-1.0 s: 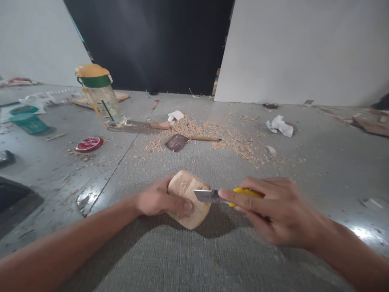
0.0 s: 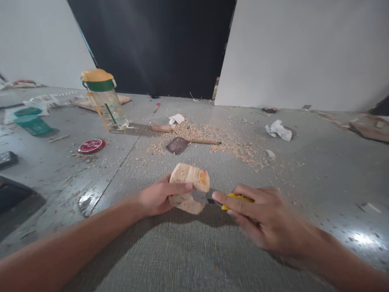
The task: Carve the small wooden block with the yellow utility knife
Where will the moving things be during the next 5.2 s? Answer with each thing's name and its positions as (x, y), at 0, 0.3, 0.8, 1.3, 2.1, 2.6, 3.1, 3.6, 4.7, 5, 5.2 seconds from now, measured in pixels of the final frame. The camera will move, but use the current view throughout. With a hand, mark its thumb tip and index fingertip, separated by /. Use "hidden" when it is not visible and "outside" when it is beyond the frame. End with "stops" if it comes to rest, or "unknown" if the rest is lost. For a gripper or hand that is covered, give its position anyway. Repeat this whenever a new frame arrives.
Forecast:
yellow utility knife: (226, 200) (223, 206) (227, 196) (227, 197) (232, 189) (250, 167) (232, 191) (226, 195) (229, 197) (228, 198) (227, 200)
left hand: (194, 186)/(200, 179) (195, 186)/(202, 179) (193, 182)/(198, 176) (193, 178)/(199, 175) (193, 177)/(198, 176) (192, 178)/(197, 176) (194, 177)/(197, 175) stops
right hand: (232, 210)/(212, 196) (229, 215)/(209, 201) (233, 208)/(213, 193) (232, 206)/(214, 192) (237, 198)/(220, 185) (257, 178)/(242, 164) (237, 199)/(220, 187) (231, 205)/(213, 191) (235, 207)/(217, 191) (233, 207)/(213, 194) (232, 209)/(214, 195)

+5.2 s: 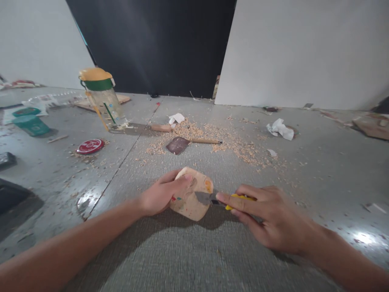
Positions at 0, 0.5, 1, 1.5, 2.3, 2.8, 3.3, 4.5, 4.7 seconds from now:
small wooden block with a green-ringed face: (192, 194) (193, 193) (192, 195) (192, 198) (192, 201) (192, 201) (193, 208) (190, 182) (191, 182)
yellow utility knife: (229, 201) (233, 194) (256, 173) (231, 202) (249, 177) (234, 197) (247, 177) (222, 204) (222, 203)
left hand: (195, 176)/(196, 183) (196, 178)/(197, 182) (196, 178)/(197, 184) (197, 180)/(198, 189) (196, 180)/(197, 189) (197, 182)/(201, 188) (199, 190)/(197, 198) (192, 178)/(192, 170) (191, 175)/(193, 169)
right hand: (234, 211)/(216, 196) (238, 203)/(220, 191) (261, 181)/(245, 167) (237, 210)/(216, 197) (254, 187)/(237, 176) (240, 207)/(222, 192) (250, 187)/(234, 173) (226, 213)/(210, 199) (226, 212)/(210, 199)

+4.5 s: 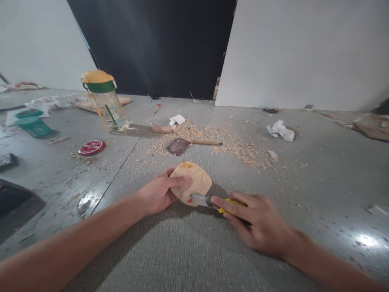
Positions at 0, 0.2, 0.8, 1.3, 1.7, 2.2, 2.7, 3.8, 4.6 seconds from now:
yellow utility knife: (222, 205) (223, 205) (241, 180) (228, 198) (229, 196) (229, 194) (230, 196) (233, 189) (228, 200)
right hand: (227, 214)/(211, 201) (226, 213)/(211, 200) (243, 190)/(231, 174) (232, 207)/(218, 195) (233, 204)/(220, 191) (236, 199)/(224, 186) (234, 202)/(221, 188) (240, 195)/(227, 181) (234, 208)/(219, 194)

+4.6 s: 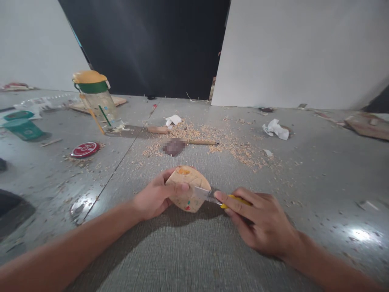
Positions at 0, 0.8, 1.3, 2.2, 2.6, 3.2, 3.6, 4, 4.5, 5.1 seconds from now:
small wooden block with a green-ringed face: (188, 189) (188, 183) (192, 173) (180, 182) (178, 185) (174, 182) (174, 183) (173, 181) (171, 176) (170, 179)
yellow utility knife: (224, 200) (250, 173) (220, 168) (206, 175) (209, 171) (210, 165) (203, 168) stops
right hand: (230, 208)/(215, 194) (246, 177)/(238, 163) (204, 170)/(209, 178) (204, 178)/(197, 170) (207, 174)/(202, 174) (209, 163)/(202, 173) (202, 169)/(198, 177) (204, 165)/(199, 176) (204, 166)/(199, 176) (201, 169)/(198, 179)

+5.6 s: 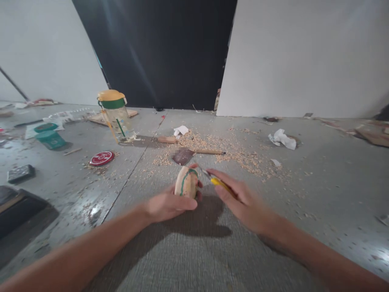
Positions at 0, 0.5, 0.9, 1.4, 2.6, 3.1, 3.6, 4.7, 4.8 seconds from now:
small wooden block with a green-ringed face: (187, 184) (191, 188) (191, 189) (188, 187) (190, 192) (189, 191) stops
yellow utility knife: (216, 182) (213, 209) (213, 204) (231, 179) (213, 204) (219, 196) (211, 205) (211, 204) (215, 196)
left hand: (195, 206)/(198, 167) (208, 222)/(204, 173) (203, 217)/(205, 176) (195, 197)/(201, 171) (184, 170)/(204, 170) (181, 166)/(202, 169) stops
right hand: (215, 187)/(206, 172) (219, 218)/(198, 192) (218, 214)/(200, 191) (235, 185)/(221, 167) (218, 213)/(201, 200) (222, 205)/(206, 191) (217, 214)/(200, 200) (218, 208)/(202, 193) (219, 207)/(203, 192)

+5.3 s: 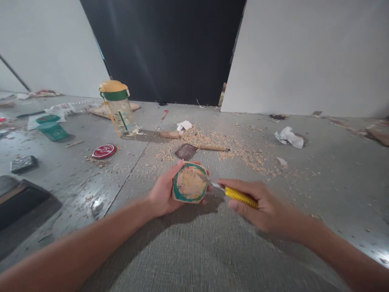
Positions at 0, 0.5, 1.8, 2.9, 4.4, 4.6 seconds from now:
small wooden block with a green-ringed face: (190, 182) (192, 185) (199, 190) (199, 189) (197, 188) (196, 187)
yellow utility knife: (229, 191) (227, 189) (213, 199) (219, 193) (253, 178) (253, 178)
thin wooden-handled carving chisel: (215, 148) (215, 148) (215, 148) (215, 148) (236, 138) (234, 149)
left hand: (183, 161)/(201, 161) (199, 178)/(204, 172) (198, 173)/(212, 180) (199, 177)/(212, 177) (204, 174)/(205, 174) (203, 173)/(206, 174)
right hand: (228, 202)/(213, 183) (227, 191)/(230, 197) (217, 198)/(220, 202) (219, 196)/(223, 199) (231, 119)/(227, 135) (252, 112)/(243, 148)

